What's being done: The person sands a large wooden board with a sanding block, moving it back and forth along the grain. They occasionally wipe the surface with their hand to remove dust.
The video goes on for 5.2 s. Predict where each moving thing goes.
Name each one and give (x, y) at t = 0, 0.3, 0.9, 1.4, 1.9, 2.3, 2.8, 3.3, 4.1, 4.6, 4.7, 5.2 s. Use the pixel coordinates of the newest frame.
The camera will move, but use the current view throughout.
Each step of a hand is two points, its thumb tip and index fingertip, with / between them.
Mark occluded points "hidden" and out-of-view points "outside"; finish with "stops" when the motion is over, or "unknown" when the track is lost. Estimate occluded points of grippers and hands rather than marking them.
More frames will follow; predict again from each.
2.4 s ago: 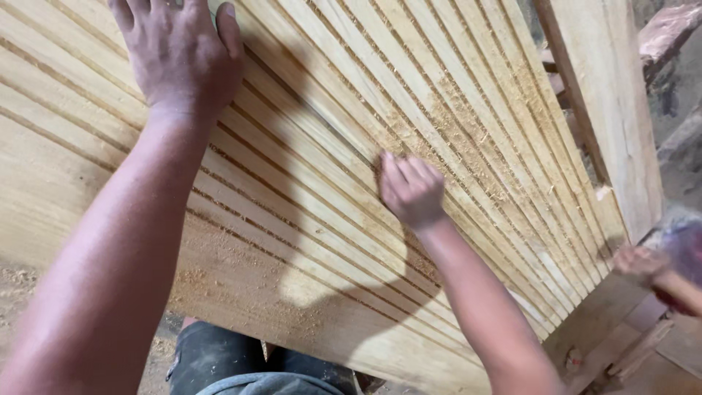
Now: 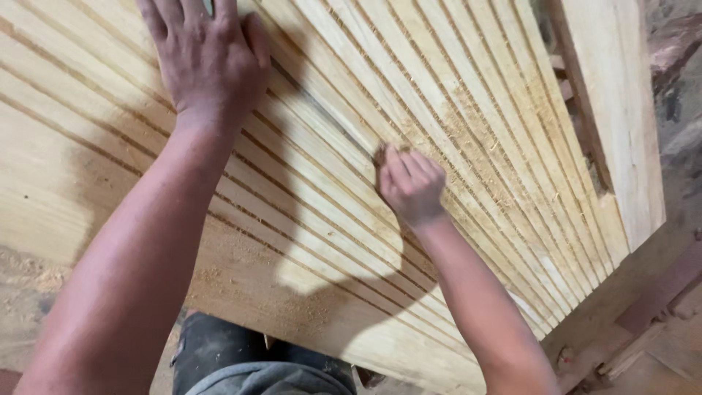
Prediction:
small dark red sanding block: (381, 157) (375, 151) (339, 115) (329, 102) (340, 119) (350, 127) (369, 134) (379, 143) (447, 117) (466, 132) (462, 123) (452, 116)
right hand: (384, 144)/(377, 138) (378, 135)/(373, 131) (360, 121)/(355, 115) (352, 112)/(345, 105) (346, 105)/(340, 96) (362, 130)/(359, 121) (381, 144)/(379, 141) (393, 159)/(392, 150) (448, 121)/(445, 119) (469, 129)/(470, 127) (465, 127)/(465, 124) (453, 117)/(457, 115)

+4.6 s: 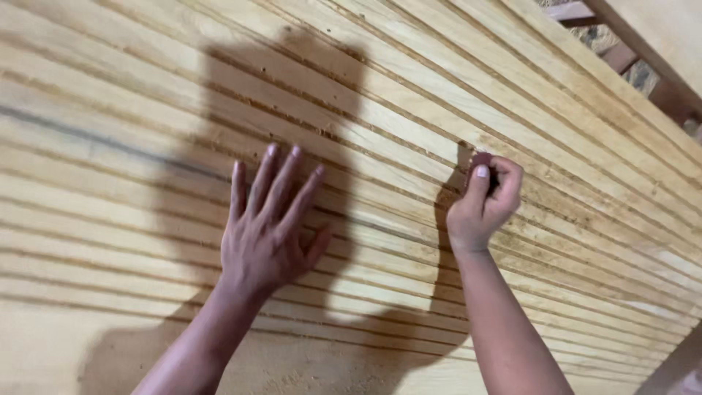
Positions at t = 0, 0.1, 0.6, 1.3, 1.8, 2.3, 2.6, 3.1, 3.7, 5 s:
small dark red sanding block: (480, 167) (474, 154) (460, 153) (378, 246) (374, 227) (371, 227) (377, 227) (347, 212) (375, 233) (353, 230)
left hand: (328, 224)/(317, 163) (332, 222)/(322, 164) (312, 195)/(282, 139) (259, 177)/(209, 123) (260, 177)/(212, 122) (263, 178)/(213, 124) (261, 180)/(211, 124) (261, 182)/(211, 126) stops
right hand: (484, 162)/(484, 159) (479, 160)/(479, 156) (460, 154)/(466, 150) (379, 247)/(378, 243) (375, 227)/(371, 223) (369, 228)/(373, 227) (362, 221)/(367, 224) (356, 221)/(362, 225) (356, 220)/(362, 226) (339, 221)/(345, 227)

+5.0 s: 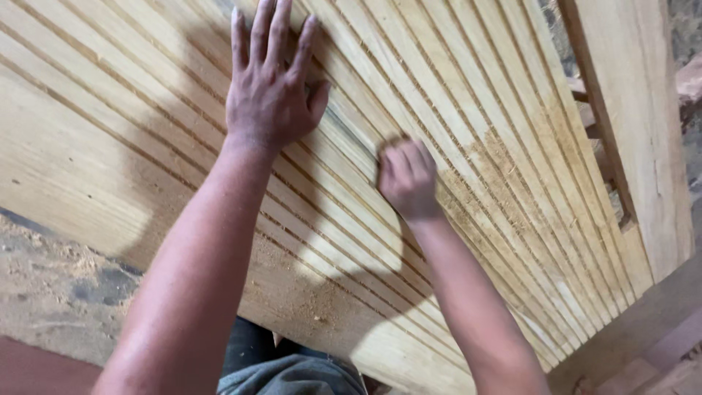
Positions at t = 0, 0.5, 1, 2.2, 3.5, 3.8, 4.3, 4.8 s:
small dark red sanding block: (386, 149) (360, 123) (359, 108) (357, 124) (498, 227) (422, 175) (422, 175) (417, 196)
left hand: (322, 80)/(306, 12) (325, 80)/(307, 14) (321, 78)/(305, 15) (305, 66)/(303, 16) (307, 67)/(310, 17) (308, 70)/(308, 20) (313, 106)/(299, 51) (368, 195)/(373, 189)
right hand: (377, 137)/(381, 144) (372, 125)/(370, 134) (370, 121)/(369, 129) (361, 118)/(363, 120) (486, 218)/(487, 220) (435, 191)/(433, 189) (428, 195)/(465, 198) (417, 210)/(447, 208)

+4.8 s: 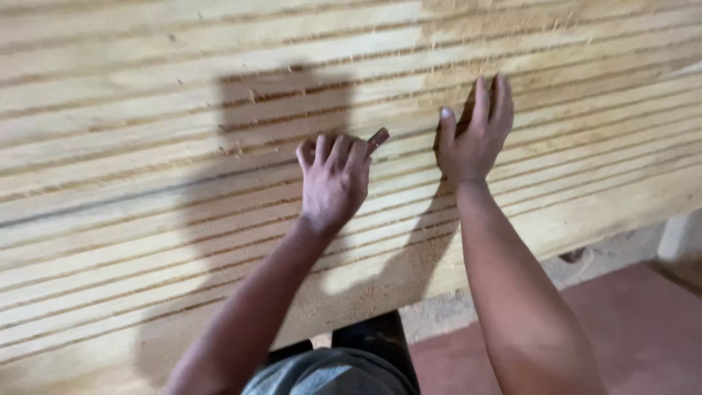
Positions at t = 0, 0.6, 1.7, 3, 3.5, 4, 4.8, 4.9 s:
small dark red sanding block: (371, 144) (325, 114) (396, 120) hidden hidden hidden hidden hidden
left hand: (363, 152)/(364, 141) (310, 127)/(309, 116) (358, 130)/(353, 129) (411, 122)/(422, 121) (407, 126)/(417, 126) (406, 127)/(423, 123) (381, 131)/(387, 129) (411, 128)/(416, 127)
right hand: (447, 107)/(484, 75) (461, 96)/(498, 63) (443, 101)/(480, 74) (454, 107)/(486, 81) (453, 112)/(483, 84) (454, 111)/(483, 85) (470, 115)/(483, 94) (474, 113)/(481, 101)

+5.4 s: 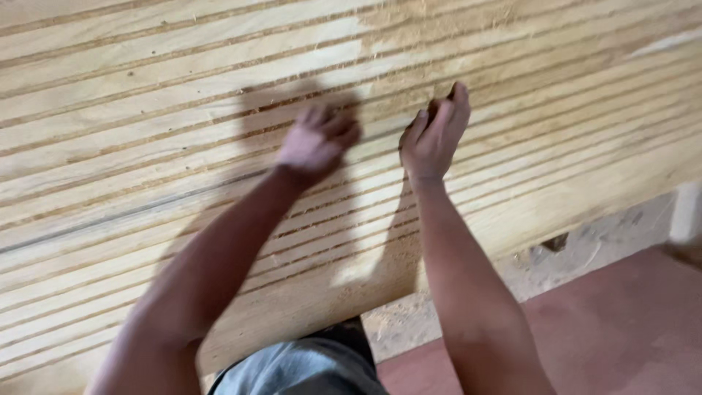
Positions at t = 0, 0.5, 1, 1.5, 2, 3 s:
left hand: (349, 139)/(355, 131) (310, 163)/(319, 145) (307, 151)/(315, 146) (310, 150)/(317, 144) (393, 125)/(401, 109) (253, 185)/(246, 173)
right hand: (427, 109)/(434, 102) (423, 110)/(432, 105) (426, 109)/(433, 103) (424, 108)/(432, 103) (427, 108)/(435, 100) (313, 144)/(308, 141)

